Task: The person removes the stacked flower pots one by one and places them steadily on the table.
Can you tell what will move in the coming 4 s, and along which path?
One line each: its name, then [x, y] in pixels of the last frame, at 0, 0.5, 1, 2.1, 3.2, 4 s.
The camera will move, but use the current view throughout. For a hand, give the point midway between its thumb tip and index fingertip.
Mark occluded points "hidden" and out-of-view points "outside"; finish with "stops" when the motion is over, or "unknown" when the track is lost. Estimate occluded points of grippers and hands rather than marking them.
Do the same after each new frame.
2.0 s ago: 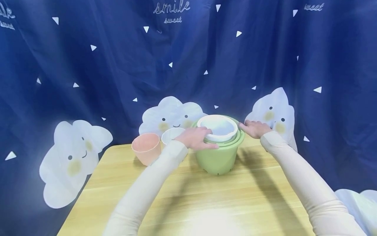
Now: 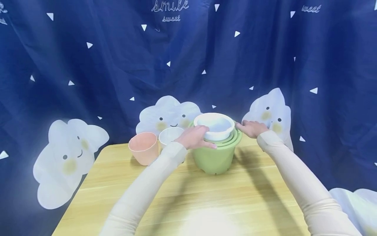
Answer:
white flower pot with thick rim: [214, 129] [215, 128] [217, 124] [214, 121] [203, 112] [181, 115]
left hand: [211, 144] [211, 141] [207, 135] [204, 131] [193, 126] [172, 129]

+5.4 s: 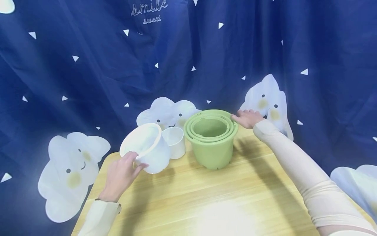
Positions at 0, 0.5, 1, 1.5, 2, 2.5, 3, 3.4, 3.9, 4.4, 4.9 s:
white flower pot with thick rim: [147, 149] [146, 159] [147, 168] [147, 172] [143, 174] [140, 175] stops
left hand: [140, 165] [138, 175] [140, 183] [140, 188] [136, 192] [134, 194] [134, 194] [135, 193] [139, 191] [137, 180] [153, 157]

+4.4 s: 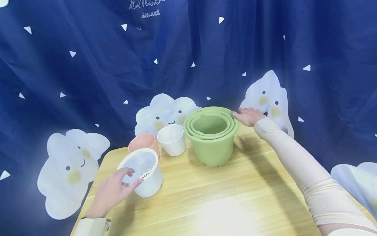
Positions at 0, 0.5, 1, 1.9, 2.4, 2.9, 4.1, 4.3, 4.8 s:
left hand: [136, 178] [152, 154] [193, 140] [209, 141] stops

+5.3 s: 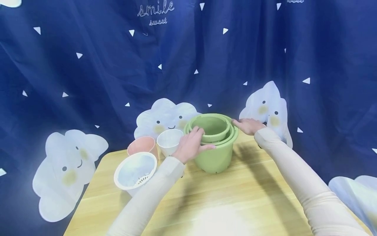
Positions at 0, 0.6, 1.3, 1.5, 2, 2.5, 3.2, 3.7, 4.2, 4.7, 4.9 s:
small green flower pot: [210, 128] [210, 127] [208, 125] [208, 124] [204, 122] [201, 120] [197, 117] [194, 115] [178, 117] [167, 125] [163, 129]
left hand: [208, 143] [206, 140] [201, 137] [200, 136] [196, 136] [193, 134] [189, 132] [185, 131] [173, 132] [160, 141] [156, 145]

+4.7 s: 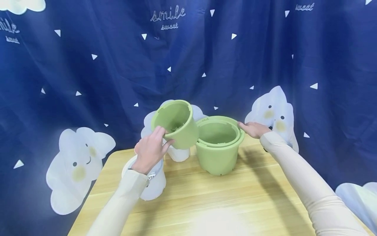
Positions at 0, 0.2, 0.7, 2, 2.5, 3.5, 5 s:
small green flower pot: [176, 125] [172, 129] [168, 138] [180, 169] [182, 171] [182, 171] [185, 173]
large green flower pot: [217, 155] [217, 155] [217, 155] [217, 155] [217, 155] [214, 147] [214, 146]
left hand: [169, 140] [165, 144] [160, 154] [173, 180] [175, 183] [175, 185] [201, 138]
right hand: [242, 124] [241, 124] [242, 124] [241, 125] [241, 124] [235, 121] [232, 114]

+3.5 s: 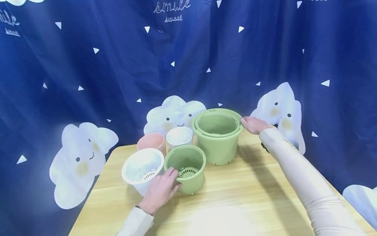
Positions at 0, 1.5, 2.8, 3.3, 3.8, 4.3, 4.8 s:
medium green flower pot: [217, 125] [217, 125] [217, 122] [215, 123] [218, 121] [223, 120] [224, 119]
left hand: [178, 183] [205, 137] [212, 140] [213, 142] [213, 140] [212, 139] [210, 136]
right hand: [241, 119] [238, 111] [239, 110] stops

